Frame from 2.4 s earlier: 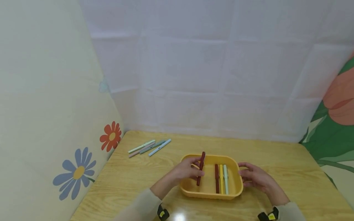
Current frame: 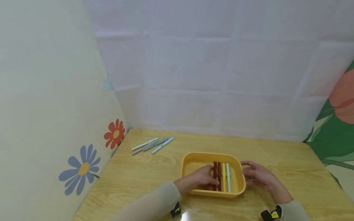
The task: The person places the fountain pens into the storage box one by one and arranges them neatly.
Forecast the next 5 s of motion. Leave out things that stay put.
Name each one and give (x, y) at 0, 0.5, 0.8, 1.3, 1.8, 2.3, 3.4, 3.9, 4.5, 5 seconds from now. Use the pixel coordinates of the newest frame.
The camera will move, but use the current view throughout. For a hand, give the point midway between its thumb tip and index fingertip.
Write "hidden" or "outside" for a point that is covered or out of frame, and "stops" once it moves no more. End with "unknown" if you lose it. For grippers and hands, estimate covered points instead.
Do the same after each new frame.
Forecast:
light blue fountain pen: (163, 145) (163, 145) (163, 145) (163, 145) (163, 145) (165, 145) (169, 147) (176, 148) (185, 150) (194, 157)
left hand: (206, 175) (203, 169) (194, 152) (171, 141) (161, 144) (156, 144) (157, 144) (164, 145) (174, 147) (183, 154)

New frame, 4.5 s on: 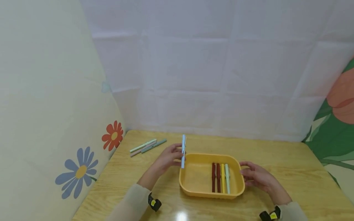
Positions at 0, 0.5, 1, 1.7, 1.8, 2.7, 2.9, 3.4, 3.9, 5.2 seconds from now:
light blue fountain pen: (183, 151) (192, 158) (200, 165) (207, 172) (207, 173) (210, 177) stops
left hand: (172, 149) (181, 155) (189, 161) (196, 170) (196, 170) (199, 177) (199, 176) (198, 174) (190, 159) (151, 145)

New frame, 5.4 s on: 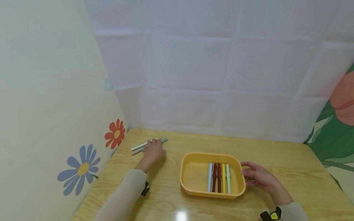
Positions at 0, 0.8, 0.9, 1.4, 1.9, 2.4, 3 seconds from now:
teal-gray fountain pen: (155, 145) (156, 147) (157, 148) (157, 150) (157, 149) (163, 146) hidden

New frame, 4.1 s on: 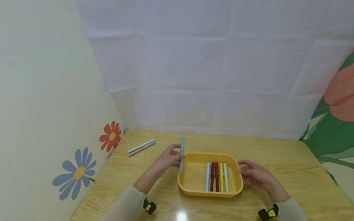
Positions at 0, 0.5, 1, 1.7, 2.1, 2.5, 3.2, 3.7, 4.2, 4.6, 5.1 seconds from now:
teal-gray fountain pen: (182, 154) (189, 161) (196, 166) (202, 172) (202, 173) stops
left hand: (171, 150) (178, 157) (185, 163) (192, 169) (192, 171) (191, 174) (192, 174) (192, 173) (187, 154) (170, 142) (148, 145)

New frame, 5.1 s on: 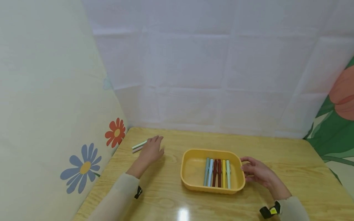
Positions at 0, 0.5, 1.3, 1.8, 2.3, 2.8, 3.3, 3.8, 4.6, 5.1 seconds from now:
pale pink fountain pen: (145, 146) (145, 146) (147, 147) (149, 148) (160, 148) (167, 147) (173, 149) (180, 150) (187, 153) (193, 157)
left hand: (152, 142) (142, 145) (138, 147) (139, 147) (150, 147) (156, 145) (163, 146) (169, 147) (177, 150) (182, 153)

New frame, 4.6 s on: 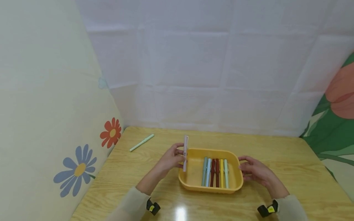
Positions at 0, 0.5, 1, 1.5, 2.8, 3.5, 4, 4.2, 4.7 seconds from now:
pale pink fountain pen: (185, 153) (191, 157) (196, 159) (199, 161) (201, 168) (201, 171) stops
left hand: (174, 150) (180, 154) (185, 157) (187, 159) (191, 166) (190, 174) (188, 175) (189, 174) (185, 161)

